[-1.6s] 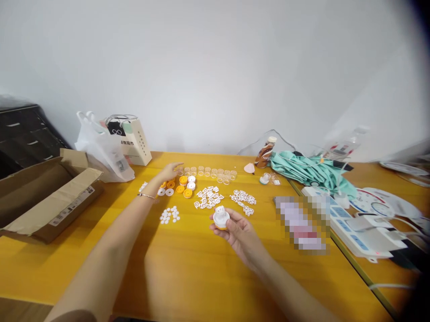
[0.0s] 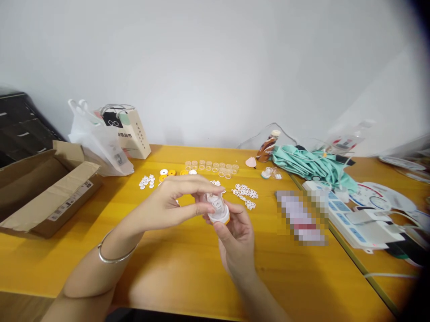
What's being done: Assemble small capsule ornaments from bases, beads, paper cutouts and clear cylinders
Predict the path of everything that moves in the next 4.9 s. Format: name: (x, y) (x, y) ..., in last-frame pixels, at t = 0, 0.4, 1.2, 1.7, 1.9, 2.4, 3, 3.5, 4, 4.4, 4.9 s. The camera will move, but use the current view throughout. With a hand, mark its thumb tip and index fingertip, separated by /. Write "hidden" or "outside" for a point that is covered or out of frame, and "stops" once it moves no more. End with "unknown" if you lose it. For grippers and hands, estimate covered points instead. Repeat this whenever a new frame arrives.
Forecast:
clear plastic cylinder cover: (215, 203) (214, 202) (217, 202) (214, 202) (214, 204) (216, 203) (221, 207) (223, 202) stops
left hand: (213, 206)/(226, 191) (218, 207)/(221, 196) (221, 210)/(225, 196) (223, 205)/(221, 197) (223, 207)/(219, 199) (221, 203)/(228, 197) (228, 214)/(231, 204) (224, 205)/(229, 194) (229, 214)/(231, 192) (229, 208)/(228, 193) (226, 207)/(230, 192)
right hand: (215, 220)/(223, 206) (214, 222)/(224, 209) (216, 223)/(229, 211) (215, 220)/(225, 209) (213, 222)/(228, 212) (222, 216)/(219, 209) (218, 222)/(228, 214) (224, 215)/(227, 212) (222, 218)/(231, 212) stops

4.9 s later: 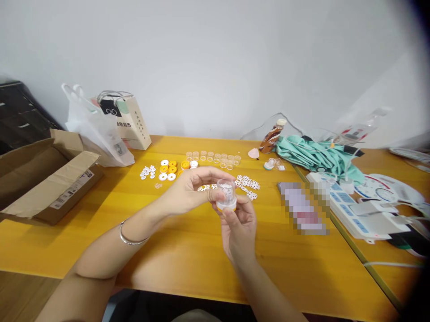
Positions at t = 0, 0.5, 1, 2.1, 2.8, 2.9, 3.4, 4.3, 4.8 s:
left hand: (227, 194)/(232, 180) (229, 187)/(238, 171) (228, 186)/(229, 176) (222, 186)/(236, 184) (221, 187)/(235, 179) (221, 190)/(232, 176) (222, 187)/(236, 179) (220, 202)/(229, 191) (220, 202)/(228, 192)
right hand: (224, 206)/(231, 199) (229, 200)/(229, 196) (226, 200)/(228, 195) (233, 194)/(226, 189) (228, 197)/(225, 192) (226, 199)/(228, 194) (230, 197)/(224, 191) (224, 202)/(229, 190) (226, 200)/(227, 190)

